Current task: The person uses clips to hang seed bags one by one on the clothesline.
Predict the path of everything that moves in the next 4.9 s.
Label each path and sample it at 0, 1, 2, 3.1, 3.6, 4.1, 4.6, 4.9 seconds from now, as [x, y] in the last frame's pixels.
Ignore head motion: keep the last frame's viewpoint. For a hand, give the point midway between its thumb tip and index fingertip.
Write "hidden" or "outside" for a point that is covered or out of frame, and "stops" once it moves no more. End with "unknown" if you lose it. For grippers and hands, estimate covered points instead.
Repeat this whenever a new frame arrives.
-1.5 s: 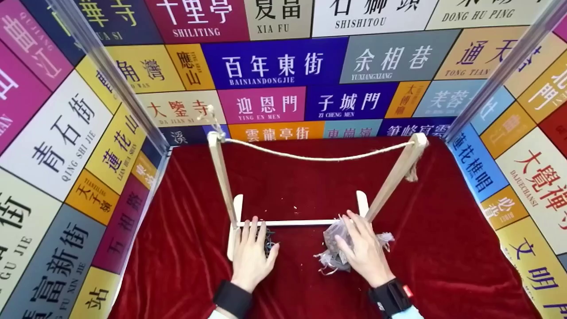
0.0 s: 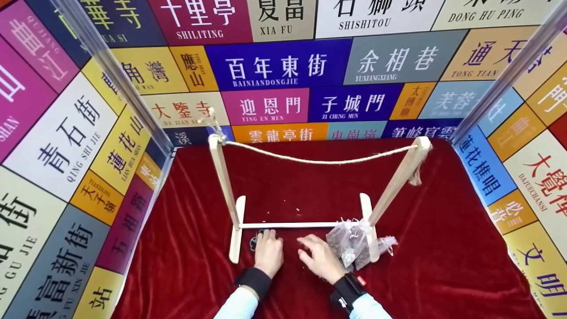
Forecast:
teal plastic clip: hidden [292, 240] [297, 236] [289, 232] [284, 227] [274, 180] [274, 153] [275, 156]
sheer mesh bag of brown seeds: [342, 237] [342, 237] [342, 237] [338, 238] [336, 237] [316, 221] [302, 200] [299, 195]
left hand: [285, 241] [294, 232] [297, 229] [292, 222] [286, 216] [274, 172] [275, 141] [278, 144]
right hand: [304, 240] [301, 234] [303, 236] [353, 220] [346, 223] [328, 205] [314, 182] [307, 178]

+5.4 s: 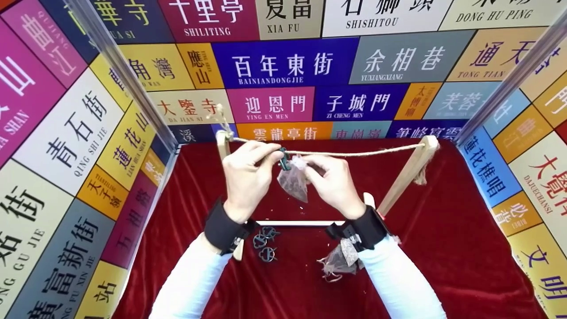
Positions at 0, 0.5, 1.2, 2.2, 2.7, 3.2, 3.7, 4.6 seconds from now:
teal plastic clip: [267, 254] [267, 254] [267, 254] hidden hidden hidden hidden [295, 241]
left hand: [287, 144] [289, 147] [279, 179] [293, 234] [285, 239] [278, 247] [276, 247] [303, 234]
right hand: [304, 161] [299, 161] [321, 178] [357, 229] [335, 233] [306, 245] [305, 246] [302, 240]

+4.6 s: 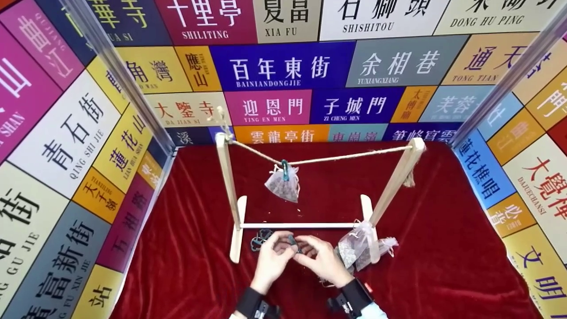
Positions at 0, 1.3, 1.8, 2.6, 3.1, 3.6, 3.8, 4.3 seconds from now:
teal plastic clip: [292, 244] [292, 240] [293, 242] [292, 222] [299, 183] [299, 164] [300, 165] [304, 167]
sheer mesh bag of pale seeds: [351, 248] [349, 249] [350, 247] [344, 238] [333, 213] [323, 201] [322, 200] [315, 188]
left hand: [301, 236] [293, 230] [295, 233] [294, 215] [301, 180] [303, 154] [306, 155] [308, 156]
right hand: [300, 243] [361, 231] [371, 227] [354, 220] [343, 194] [333, 181] [332, 179] [325, 166]

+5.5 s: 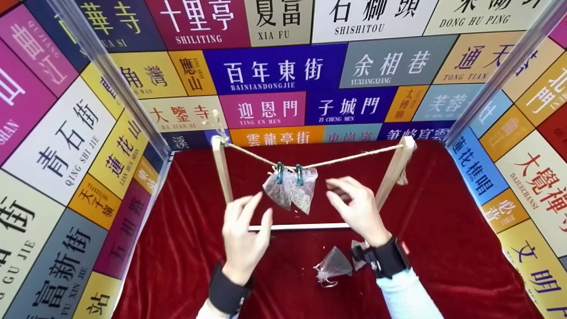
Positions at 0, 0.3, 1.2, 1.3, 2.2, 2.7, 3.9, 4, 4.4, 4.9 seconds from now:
left hand: [272, 197] [275, 212] [288, 235] [285, 236] [263, 238] [264, 242] [299, 233] [300, 234] stops
right hand: [332, 183] [340, 199] [335, 228] [333, 230] [308, 241] [307, 243] [304, 232] [304, 232] [304, 235] [302, 239]

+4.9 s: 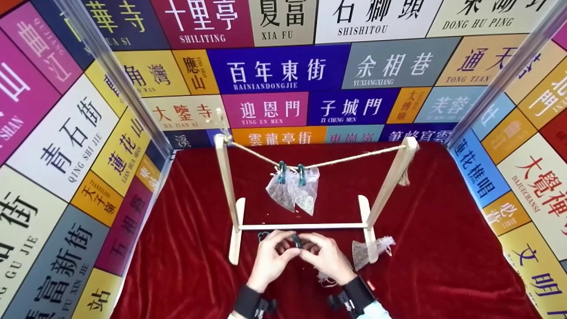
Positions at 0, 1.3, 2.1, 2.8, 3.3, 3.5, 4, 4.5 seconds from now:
teal plastic clip: [297, 241] [291, 241] [296, 227] [313, 174] [323, 164] stops
sheer mesh bag of dark seeds: hidden [326, 272] [327, 270] [333, 216] [335, 199] [334, 198] [328, 186] [326, 189]
left hand: [303, 236] [295, 229] [300, 216] [317, 167] [329, 152] [331, 153] [333, 153] [334, 157]
right hand: [302, 239] [328, 267] [334, 254] [346, 199] [348, 179] [345, 178] [344, 165] [339, 167]

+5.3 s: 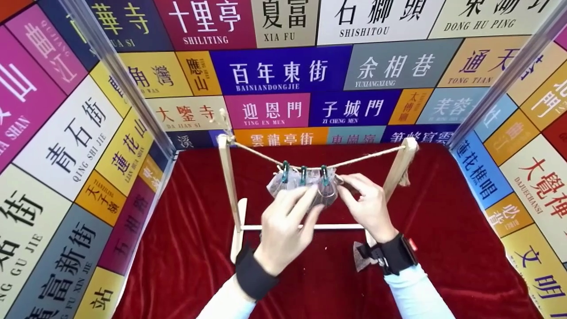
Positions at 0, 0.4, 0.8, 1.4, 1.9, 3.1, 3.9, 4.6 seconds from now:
teal plastic clip: hidden hidden hidden hidden [267, 238] [270, 244] [301, 240] [311, 246]
left hand: [325, 191] [295, 204] [286, 214] [285, 231] [271, 228] [276, 242] [304, 246] [313, 241]
right hand: [343, 178] [353, 201] [350, 219] [340, 231] [319, 236] [310, 245] [314, 239] [315, 245]

